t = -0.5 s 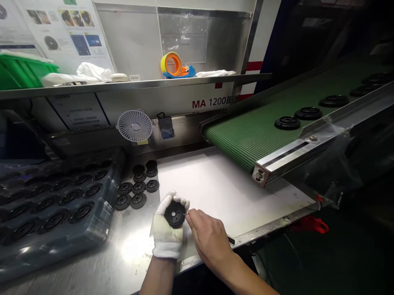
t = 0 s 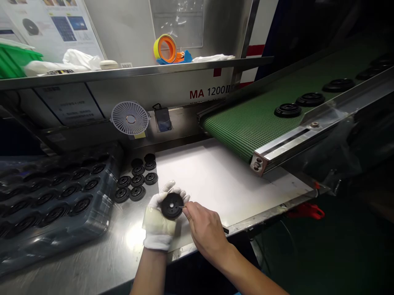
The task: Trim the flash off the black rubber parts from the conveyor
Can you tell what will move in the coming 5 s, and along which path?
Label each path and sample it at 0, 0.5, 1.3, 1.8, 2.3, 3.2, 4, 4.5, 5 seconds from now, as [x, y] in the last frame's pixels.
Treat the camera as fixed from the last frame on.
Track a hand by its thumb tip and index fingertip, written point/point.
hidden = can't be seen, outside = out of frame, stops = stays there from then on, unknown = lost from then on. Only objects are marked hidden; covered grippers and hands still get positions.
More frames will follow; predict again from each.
white utility knife: [205, 220] [199, 225] [200, 222] [200, 223] [198, 227] [201, 223] [198, 228] stops
left hand: [168, 191]/[172, 183] [166, 189]/[168, 182] [165, 190]/[165, 184] [164, 191]/[166, 186] [164, 191]/[162, 187] [168, 193]/[172, 184] [166, 191]/[165, 187] stops
right hand: [186, 208]/[188, 216] [181, 214]/[182, 220] [182, 211]/[183, 216] [182, 212]/[183, 217] [181, 213]/[181, 218] [183, 212]/[184, 217] [179, 217]/[180, 222] stops

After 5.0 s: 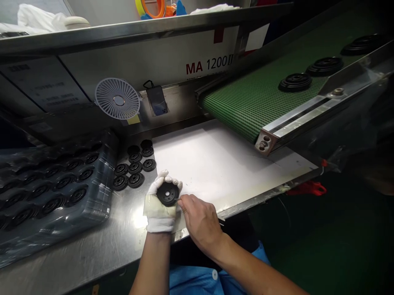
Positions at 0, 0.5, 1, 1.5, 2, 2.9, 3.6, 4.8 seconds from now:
black round rubber part: [167, 193] [168, 192] [160, 196] [173, 197] [182, 196] [182, 198] [184, 198] [179, 200]
white utility knife: [200, 211] [199, 212] [203, 204] [209, 197] [214, 223] [226, 207] [228, 198] [253, 211]
left hand: [163, 179]/[164, 173] [160, 181]/[164, 174] [152, 183]/[154, 174] [164, 178]/[167, 172] [176, 177]/[175, 172] [175, 179]/[175, 175] [179, 179]/[180, 175] [171, 184]/[182, 183]
right hand: [182, 201]/[182, 206] [181, 204]/[181, 209] [188, 196]/[183, 190] [209, 197]/[202, 198] [204, 220]/[206, 223] [208, 205]/[207, 210] [207, 194]/[208, 204] [210, 196]/[204, 197]

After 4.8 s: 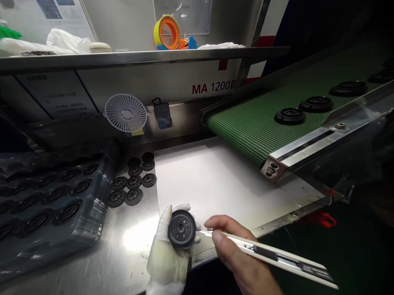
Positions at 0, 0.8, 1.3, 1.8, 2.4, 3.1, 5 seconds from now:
white utility knife: [268, 255] [234, 240] [234, 238] [231, 236] [227, 231] [230, 225] [242, 212]
left hand: [174, 208]/[184, 207] [189, 229]/[180, 213] [185, 230]/[180, 213] [193, 240]/[180, 213] unknown
right hand: [218, 230]/[210, 229] [198, 232]/[198, 233] [197, 230]/[198, 233] [195, 230]/[196, 234] [194, 227]/[195, 231] [207, 220]/[205, 223] [232, 208]/[225, 190]

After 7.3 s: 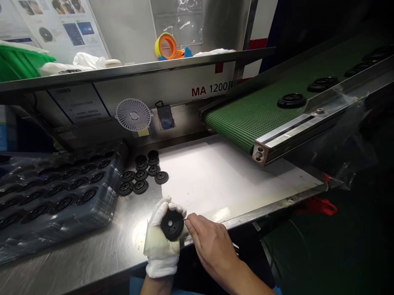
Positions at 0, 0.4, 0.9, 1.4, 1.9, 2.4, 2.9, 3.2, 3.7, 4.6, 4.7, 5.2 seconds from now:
black round rubber part: [172, 225] [170, 225] [167, 228] [171, 262] [173, 234] [173, 216] [174, 217] [173, 217] stops
white utility knife: [211, 234] [207, 246] [208, 257] outside outside [212, 239] [212, 239] [209, 243] stops
left hand: [167, 204]/[166, 200] [165, 207]/[164, 200] [163, 216]/[163, 200] [177, 286]/[161, 248] [168, 228]/[165, 208] [165, 201]/[168, 189] [167, 202]/[169, 190] [166, 198]/[164, 190] [168, 200]/[167, 193] [166, 201]/[165, 194] stops
right hand: [189, 222]/[193, 232] [185, 232]/[187, 241] [184, 243]/[187, 254] outside [200, 270]/[199, 280] [190, 226]/[191, 236] [190, 226]/[190, 235] [189, 227]/[189, 236] [191, 226]/[191, 237] [188, 228]/[188, 237] stops

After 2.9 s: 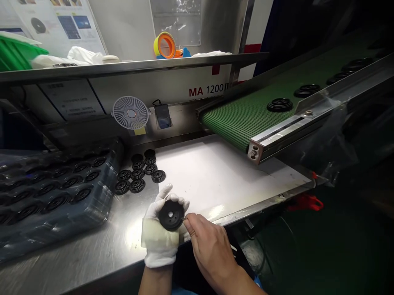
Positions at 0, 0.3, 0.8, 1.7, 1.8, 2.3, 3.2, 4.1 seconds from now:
white utility knife: [209, 234] [206, 238] [207, 239] [206, 237] [204, 240] stops
right hand: [188, 222]/[187, 231] [187, 224]/[186, 232] [189, 222]/[189, 233] [186, 224]/[186, 234] [184, 227]/[184, 236] [186, 226]/[185, 235] [185, 227]/[184, 236] [185, 229]/[184, 238]

